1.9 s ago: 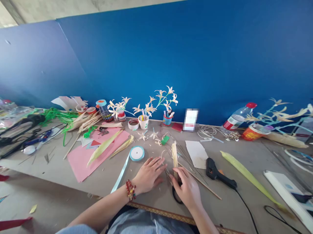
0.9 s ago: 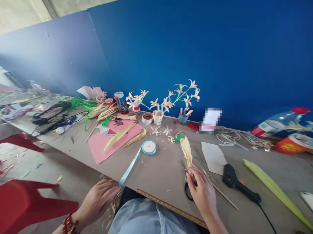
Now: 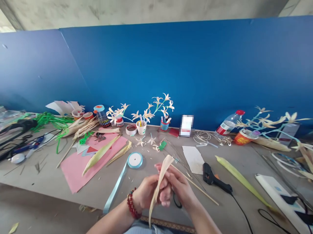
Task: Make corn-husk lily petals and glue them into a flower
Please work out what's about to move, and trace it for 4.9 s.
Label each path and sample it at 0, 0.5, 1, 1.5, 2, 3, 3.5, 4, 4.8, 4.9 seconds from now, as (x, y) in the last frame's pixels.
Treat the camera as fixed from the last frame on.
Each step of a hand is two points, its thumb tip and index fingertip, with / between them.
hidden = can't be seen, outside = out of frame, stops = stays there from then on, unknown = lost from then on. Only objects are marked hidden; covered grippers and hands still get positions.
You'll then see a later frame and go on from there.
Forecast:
wide dried corn husk: (158, 184) (156, 175) (159, 164) (163, 172) (165, 167) (165, 161) (164, 169) (109, 159) (113, 153) (113, 153)
left hand: (164, 175)/(161, 188) (157, 164)/(156, 166) (155, 164)/(154, 168) (166, 174)/(167, 171) (165, 171)/(167, 170) (165, 172)/(162, 175) (164, 181)/(159, 183) (109, 164)/(109, 162) (171, 178)/(170, 185) (170, 177)/(170, 185)
right hand: (166, 170)/(159, 170) (161, 166)/(161, 171) (168, 168)/(167, 172) (175, 177)/(166, 176) (172, 173)/(172, 169) (171, 174)/(171, 178) (185, 163)/(186, 167) unknown

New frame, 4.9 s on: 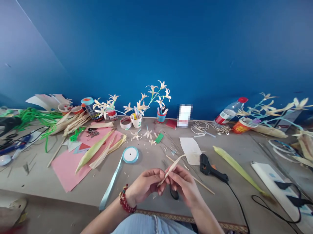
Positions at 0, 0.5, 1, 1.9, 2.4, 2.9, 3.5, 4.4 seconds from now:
narrow corn husk strip: (172, 168) (175, 163) (180, 170) (176, 163) (175, 168) (175, 172) (173, 170) (174, 164)
wooden chopstick: (193, 177) (193, 177) (193, 177) (165, 166) (154, 171) (154, 171) (155, 169) (158, 163)
left hand: (166, 175)/(166, 183) (163, 170)/(162, 176) (158, 176)/(156, 181) (162, 178)/(161, 179) (160, 180)/(159, 181) (157, 176)/(157, 178) (155, 176)/(155, 178) (155, 173)/(155, 178)
right hand: (169, 171)/(167, 173) (166, 169)/(168, 178) (171, 173)/(171, 181) (175, 179)/(171, 182) (163, 177)/(164, 188) (161, 176)/(162, 187) (161, 175)/(161, 185) (160, 172)/(161, 179)

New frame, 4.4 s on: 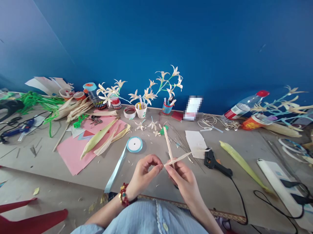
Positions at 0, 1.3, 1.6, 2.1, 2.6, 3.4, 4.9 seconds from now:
narrow corn husk strip: (182, 157) (185, 161) (185, 167) (186, 167) (184, 162) (182, 159) (183, 156)
wooden chopstick: (171, 157) (178, 157) (177, 159) (179, 159) (175, 158) (179, 157) (166, 162)
left hand: (162, 164)/(162, 169) (166, 173)/(164, 174) (163, 172)/(163, 177) (163, 169)/(161, 175) (165, 168)/(162, 171) (165, 166)/(163, 169) (166, 166)/(166, 170)
right hand: (167, 164)/(167, 170) (169, 169)/(172, 175) (168, 170)/(171, 179) (169, 170)/(171, 178) (167, 168)/(169, 174) (168, 167)/(171, 171) (168, 166)/(170, 181)

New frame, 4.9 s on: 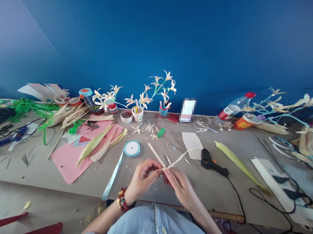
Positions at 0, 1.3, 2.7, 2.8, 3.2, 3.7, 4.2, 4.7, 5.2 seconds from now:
narrow corn husk strip: (180, 158) (170, 164) (166, 174) (164, 179) (170, 174) (159, 171) (166, 180) (163, 167) (167, 178)
wooden chopstick: (163, 165) (162, 173) (162, 172) (163, 172) (158, 170) (157, 173) (169, 174) (157, 172) (170, 172)
left hand: (163, 169)/(163, 172) (162, 175)/(161, 177) (160, 175)/(159, 177) (159, 174)/(158, 176) (156, 172)/(154, 174) (160, 177)/(158, 181) (156, 174)/(154, 177) (159, 175)/(157, 179) (153, 171)/(150, 174)
right hand: (166, 169)/(168, 183) (166, 174)/(171, 193) (167, 175)/(172, 193) (169, 177)/(176, 196) (163, 178)/(169, 193) (163, 174)/(169, 194) (173, 176)/(180, 198) (161, 174)/(168, 192) (174, 176)/(181, 196)

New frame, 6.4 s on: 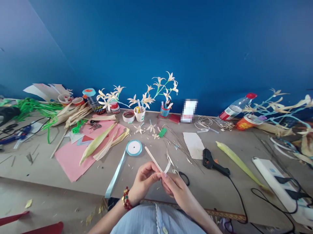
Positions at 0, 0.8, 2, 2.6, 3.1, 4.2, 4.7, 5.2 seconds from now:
narrow corn husk strip: (168, 165) (176, 170) (169, 163) (169, 167) (172, 161) (174, 163) stops
wooden chopstick: (160, 169) (216, 168) (175, 168) (177, 167) (178, 166) (181, 166) stops
left hand: (161, 173)/(159, 176) (156, 169)/(154, 173) (163, 171)/(162, 174) (163, 173)/(163, 177) (165, 176)/(164, 178) (166, 174)/(167, 176) (159, 174)/(162, 176) (167, 175)/(163, 178)
right hand: (163, 172)/(169, 189) (213, 167)/(208, 183) (167, 171)/(169, 180) (168, 171)/(170, 181) (169, 168)/(172, 175) (170, 166)/(175, 172) (171, 164)/(176, 173) (171, 167)/(175, 174)

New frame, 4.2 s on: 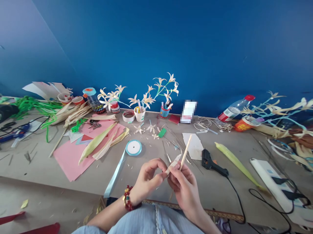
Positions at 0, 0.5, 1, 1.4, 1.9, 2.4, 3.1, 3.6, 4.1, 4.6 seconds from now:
narrow corn husk strip: (174, 163) (175, 164) (174, 165) (178, 162) (173, 174) (171, 185) (180, 184) (167, 171) (168, 177) (175, 181)
wooden chopstick: (181, 166) (181, 167) (181, 168) (186, 166) (218, 200) (177, 170) (182, 169) (183, 174) (180, 171) (182, 167)
left hand: (167, 173)/(167, 175) (160, 173)/(163, 175) (167, 175)/(163, 177) (160, 176)/(163, 178) (164, 175)/(162, 177) (168, 179)/(164, 182) (163, 173)/(161, 176) (169, 174)/(164, 176) (168, 174)/(163, 176) (166, 171)/(161, 174)
right hand: (171, 166)/(175, 172) (172, 164)/(176, 173) (171, 166)/(175, 174) (176, 162)/(179, 170) (189, 185)/(186, 182) (171, 183)/(175, 184) (179, 184)/(179, 181) (171, 178)/(177, 184) (171, 178)/(174, 182) (175, 178)/(177, 178)

